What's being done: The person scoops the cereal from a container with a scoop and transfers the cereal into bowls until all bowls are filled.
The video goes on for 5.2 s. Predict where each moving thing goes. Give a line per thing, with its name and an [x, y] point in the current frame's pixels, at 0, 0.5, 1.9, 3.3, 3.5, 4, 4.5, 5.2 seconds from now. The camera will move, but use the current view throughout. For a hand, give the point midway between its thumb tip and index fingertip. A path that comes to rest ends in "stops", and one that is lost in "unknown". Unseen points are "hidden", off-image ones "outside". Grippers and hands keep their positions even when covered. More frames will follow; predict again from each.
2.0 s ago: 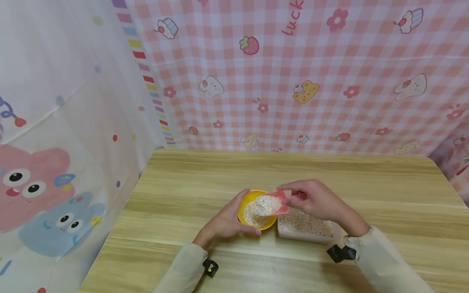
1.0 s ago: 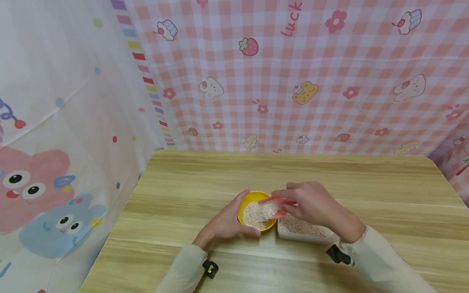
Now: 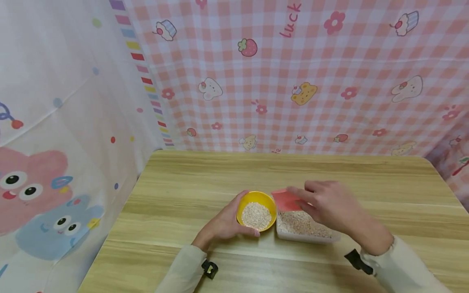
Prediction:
pink plastic scoop: [289, 200] [309, 206] [318, 222] [305, 220] [305, 220] [308, 220] [307, 218] [308, 217]
left hand: [252, 207] [252, 207] [271, 206] [281, 211] stops
right hand: [289, 196] [309, 201] [312, 214] [303, 213] [304, 212] [309, 211] stops

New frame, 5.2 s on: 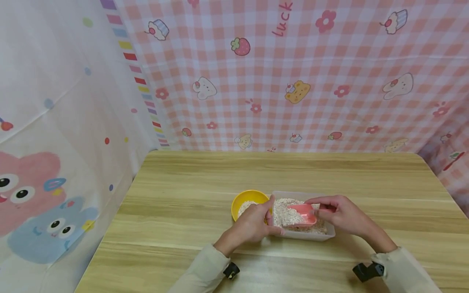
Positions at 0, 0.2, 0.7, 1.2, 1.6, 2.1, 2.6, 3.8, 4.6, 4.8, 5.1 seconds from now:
pink plastic scoop: [303, 214] [303, 214] [304, 212] [304, 212] [303, 211] [304, 212] [304, 212] [298, 196] [276, 193] [271, 195] [266, 197]
left hand: [276, 209] [276, 209] [271, 206] [248, 198] [242, 201] [245, 206] stops
right hand: [304, 206] [305, 205] [306, 204] [304, 206] [304, 207] [304, 208] [304, 208] [299, 194] [276, 192] [271, 193] [264, 194]

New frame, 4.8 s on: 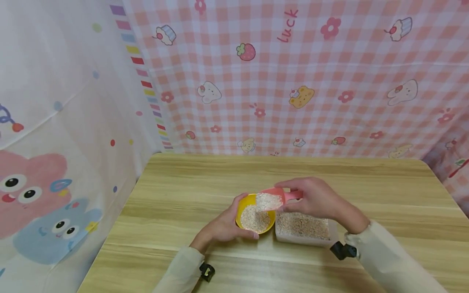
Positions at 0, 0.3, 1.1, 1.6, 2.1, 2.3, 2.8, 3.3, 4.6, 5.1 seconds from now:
pink plastic scoop: [275, 199] [269, 201] [263, 203] [262, 204] [263, 205] [263, 205] [273, 202] [293, 201] [321, 213] [318, 214]
left hand: [250, 209] [250, 209] [250, 209] [250, 209] [250, 209] [251, 209] [251, 209] [251, 209] [253, 209] [272, 208]
right hand: [274, 196] [268, 197] [262, 200] [259, 203] [258, 204] [260, 203] [271, 201] [292, 202] [316, 211] [313, 211]

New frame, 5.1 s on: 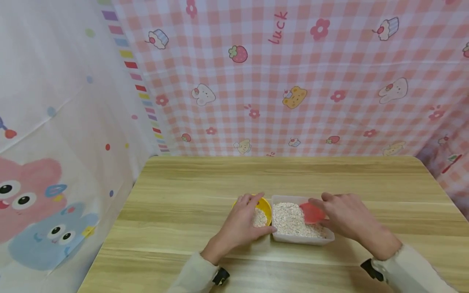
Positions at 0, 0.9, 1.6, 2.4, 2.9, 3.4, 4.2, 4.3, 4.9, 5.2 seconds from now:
pink plastic scoop: [313, 212] [309, 217] [305, 222] [303, 222] [304, 221] [306, 219] [304, 214] [304, 213] [303, 211] [303, 209]
left hand: [267, 208] [276, 213] [276, 214] [276, 213] [276, 213] [276, 213] [266, 206] [263, 204] [243, 200] [242, 206]
right hand: [309, 210] [304, 214] [298, 220] [302, 217] [303, 217] [305, 215] [304, 210] [304, 209] [304, 206] [303, 204]

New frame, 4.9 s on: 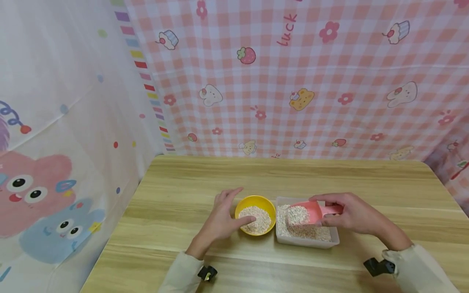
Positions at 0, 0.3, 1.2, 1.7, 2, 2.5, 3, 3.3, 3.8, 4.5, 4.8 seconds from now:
pink plastic scoop: [309, 213] [308, 212] [304, 209] [294, 204] [288, 201] [280, 203] [277, 201] [275, 199] [272, 200] stops
left hand: [248, 200] [246, 206] [250, 210] stops
right hand: [309, 208] [309, 207] [304, 205] [295, 201] [287, 200] [279, 199] [277, 197] [275, 195] [272, 197] [265, 200] [266, 199]

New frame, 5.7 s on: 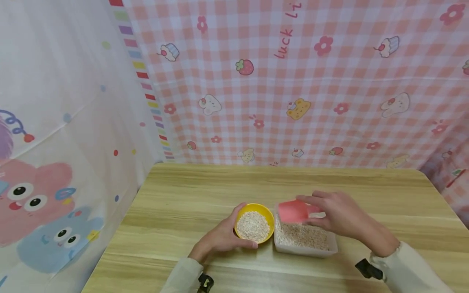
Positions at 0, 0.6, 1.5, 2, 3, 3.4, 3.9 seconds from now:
pink plastic scoop: [295, 212] [315, 224] [309, 235] [307, 235] [299, 232] [299, 233] [302, 230]
left hand: [249, 218] [249, 218] [263, 217] [277, 224] stops
right hand: [295, 209] [313, 221] [307, 231] [304, 231] [296, 227] [295, 230] [300, 226]

